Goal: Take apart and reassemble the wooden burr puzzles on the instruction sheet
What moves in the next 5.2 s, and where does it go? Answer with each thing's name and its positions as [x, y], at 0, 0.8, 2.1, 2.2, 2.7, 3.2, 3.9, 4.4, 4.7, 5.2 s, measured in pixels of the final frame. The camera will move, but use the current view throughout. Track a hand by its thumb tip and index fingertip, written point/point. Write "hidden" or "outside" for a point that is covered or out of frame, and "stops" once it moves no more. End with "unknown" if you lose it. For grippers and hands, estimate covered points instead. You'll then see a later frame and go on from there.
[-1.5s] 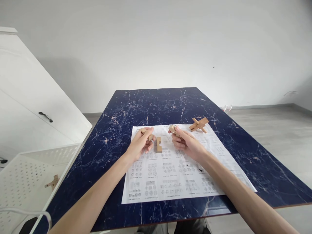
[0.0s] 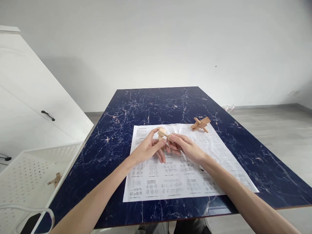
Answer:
light notched wooden puzzle piece: [160, 136] [165, 139] [160, 143] [160, 137] [155, 130] [154, 134] stops
light notched wooden puzzle piece: [164, 133] [162, 140] [171, 139] [176, 137] [177, 127] [175, 128] [178, 124] [168, 135] [168, 135] [169, 133]
light notched wooden puzzle piece: [161, 145] [161, 145] [161, 145] [161, 145] [161, 145] [161, 145] [168, 138] [170, 134] [170, 135] [168, 139]
left hand: [169, 140]/[166, 130] [172, 147]/[171, 133] [172, 146]/[174, 136] [169, 142]/[171, 135] [155, 131]/[155, 136] [162, 139]/[155, 140] [171, 139]/[173, 145] [171, 141]/[173, 137] [172, 143]/[172, 133] [174, 145]/[176, 141]
right hand: [169, 134]/[173, 148] [169, 135]/[176, 151] [176, 134]/[184, 151] [180, 131]/[188, 149] [180, 123]/[183, 139] [178, 125]/[181, 140] [182, 121]/[181, 137] [174, 132]/[178, 149] [175, 130]/[179, 147] [176, 128]/[181, 148]

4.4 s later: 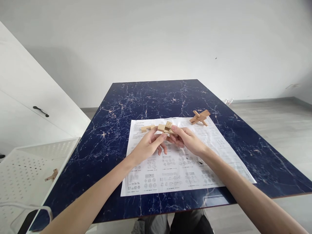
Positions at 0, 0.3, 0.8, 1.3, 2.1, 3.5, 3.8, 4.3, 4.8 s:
light notched wooden puzzle piece: [148, 129] [148, 129] [148, 129] [148, 129] [148, 129] [148, 129] [148, 129] [166, 134] [167, 131]
light notched wooden puzzle piece: [166, 129] [166, 129] [167, 127] [163, 131] [161, 132] [162, 129] [137, 117] [148, 124] [154, 123]
light notched wooden puzzle piece: [167, 127] [167, 128] [165, 133] [165, 134] [165, 137] [163, 134] [136, 117] [149, 122] [156, 127]
left hand: [169, 135]/[171, 131] [170, 137]/[170, 127] [171, 139]/[174, 135] [168, 132]/[168, 134] [166, 132]/[167, 137] [170, 137]/[166, 125] [145, 115]/[140, 114] [157, 122]/[155, 125] [163, 129]/[156, 119]
right hand: [172, 125]/[176, 144] [173, 124]/[177, 141] [174, 122]/[179, 142] [170, 125]/[175, 145] [169, 128]/[179, 141] [171, 123]/[175, 141] [167, 127]/[175, 141] [161, 144]/[162, 129] [170, 129]/[164, 123]

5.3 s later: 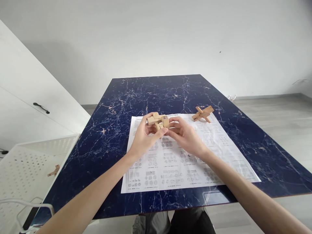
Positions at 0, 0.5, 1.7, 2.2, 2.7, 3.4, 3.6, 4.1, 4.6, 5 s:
light notched wooden puzzle piece: [166, 122] [167, 123] [170, 134] [168, 133] [166, 129] [166, 129] [162, 122] [166, 127] [171, 118] [189, 116]
light notched wooden puzzle piece: [155, 120] [158, 122] [162, 132] [163, 130] [161, 129] [159, 130] [155, 124] [160, 129] [166, 119] [186, 115]
light notched wooden puzzle piece: [158, 125] [161, 129] [167, 138] [168, 138] [164, 127] [163, 129] [161, 129] [166, 135] [168, 124] [187, 117]
left hand: [168, 129]/[159, 115] [172, 136]/[163, 117] [173, 148]/[169, 124] [175, 147]/[167, 127] [165, 137]/[162, 124] [169, 138]/[159, 127] [170, 135]/[161, 123] [172, 143]/[168, 125] [170, 136]/[163, 114] [164, 128]/[160, 121]
right hand: [165, 131]/[167, 124] [172, 126]/[161, 114] [170, 133]/[168, 122] [171, 127]/[166, 126] [160, 136]/[164, 134] [161, 135]/[166, 139] [172, 124]/[172, 127] [171, 125]/[177, 140] [175, 116]/[172, 132] [183, 116]/[184, 117]

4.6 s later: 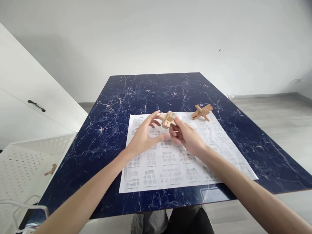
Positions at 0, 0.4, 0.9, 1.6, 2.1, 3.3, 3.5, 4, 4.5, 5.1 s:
light notched wooden puzzle piece: [170, 116] [188, 115] [186, 116] [186, 116] [186, 116] [186, 116] [186, 116] [186, 116] [185, 114] [183, 117]
light notched wooden puzzle piece: [165, 118] [185, 113] [186, 114] [186, 114] [186, 114] [186, 114] [186, 114] [186, 114] [185, 112] [184, 115]
light notched wooden puzzle piece: [167, 122] [186, 115] [186, 115] [186, 115] [186, 115] [186, 115] [186, 115] [186, 115] [185, 112] [184, 114]
left hand: [169, 135]/[162, 112] [163, 126]/[159, 119] [163, 127]/[164, 128] [158, 136]/[158, 141] [160, 140]/[156, 143] [159, 138]/[158, 144] [160, 139]/[158, 144] [160, 138]/[158, 143] [163, 138]/[164, 140] [163, 138]/[164, 140]
right hand: [174, 115]/[171, 131] [182, 114]/[183, 116] [164, 127]/[167, 134] [158, 128]/[162, 135] [159, 125]/[163, 134] [158, 126]/[162, 136] [158, 128]/[162, 136] [160, 124]/[164, 132] [183, 106]/[176, 114] [183, 109]/[179, 116]

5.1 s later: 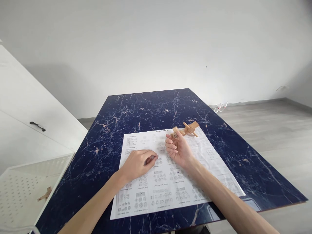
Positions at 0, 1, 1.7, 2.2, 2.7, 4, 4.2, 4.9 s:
light notched wooden puzzle piece: [175, 135] [155, 145] [154, 148] [154, 150] [153, 151] [150, 152] [151, 151] [152, 148]
light notched wooden puzzle piece: [175, 133] [150, 146] [149, 148] [149, 150] [147, 153] [144, 157] [145, 156] [147, 155]
light notched wooden puzzle piece: [176, 132] [153, 147] [152, 150] [151, 152] [150, 153] [147, 155] [148, 154] [149, 152]
left hand: [156, 158]/[157, 160] [150, 149]/[157, 142] [150, 147]/[156, 144] [148, 145]/[156, 155] [148, 144]/[153, 158] [145, 141]/[151, 160] [146, 140]/[151, 158] [145, 140]/[153, 157]
right hand: [174, 129]/[170, 136] [151, 155]/[164, 161] [156, 148]/[160, 154] [155, 149]/[160, 156] [155, 151]/[159, 157] [153, 153]/[157, 158] [154, 151]/[157, 157] [156, 149]/[155, 151]

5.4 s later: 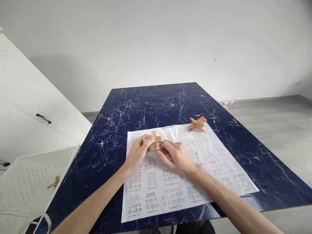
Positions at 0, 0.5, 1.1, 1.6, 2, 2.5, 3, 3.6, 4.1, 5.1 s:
light notched wooden puzzle piece: [157, 140] [159, 137] [159, 137] [159, 139] [160, 139] [161, 140] [161, 140] [160, 145] [164, 140] [162, 142]
light notched wooden puzzle piece: [155, 140] [152, 138] [153, 139] [153, 140] [153, 140] [154, 142] [153, 141] [153, 146] [160, 142] [155, 145]
light notched wooden puzzle piece: [156, 142] [157, 135] [157, 136] [156, 138] [156, 140] [159, 142] [158, 141] [156, 145] [162, 142] [159, 145]
left hand: [154, 136]/[151, 148] [159, 140]/[160, 134] [161, 142]/[160, 132] [161, 144]/[159, 132] [163, 146]/[159, 131] [165, 151]/[159, 133] [164, 149]/[158, 133] [152, 132]/[164, 150] [160, 143]/[156, 135] [167, 153]/[160, 137]
right hand: [159, 151]/[164, 156] [159, 146]/[166, 150] [159, 145]/[161, 149] [161, 146]/[162, 149] [162, 146]/[160, 147] [163, 147]/[160, 147] [161, 147]/[159, 147] [162, 145]/[165, 138] [165, 137]/[159, 143] [163, 142]/[160, 138]

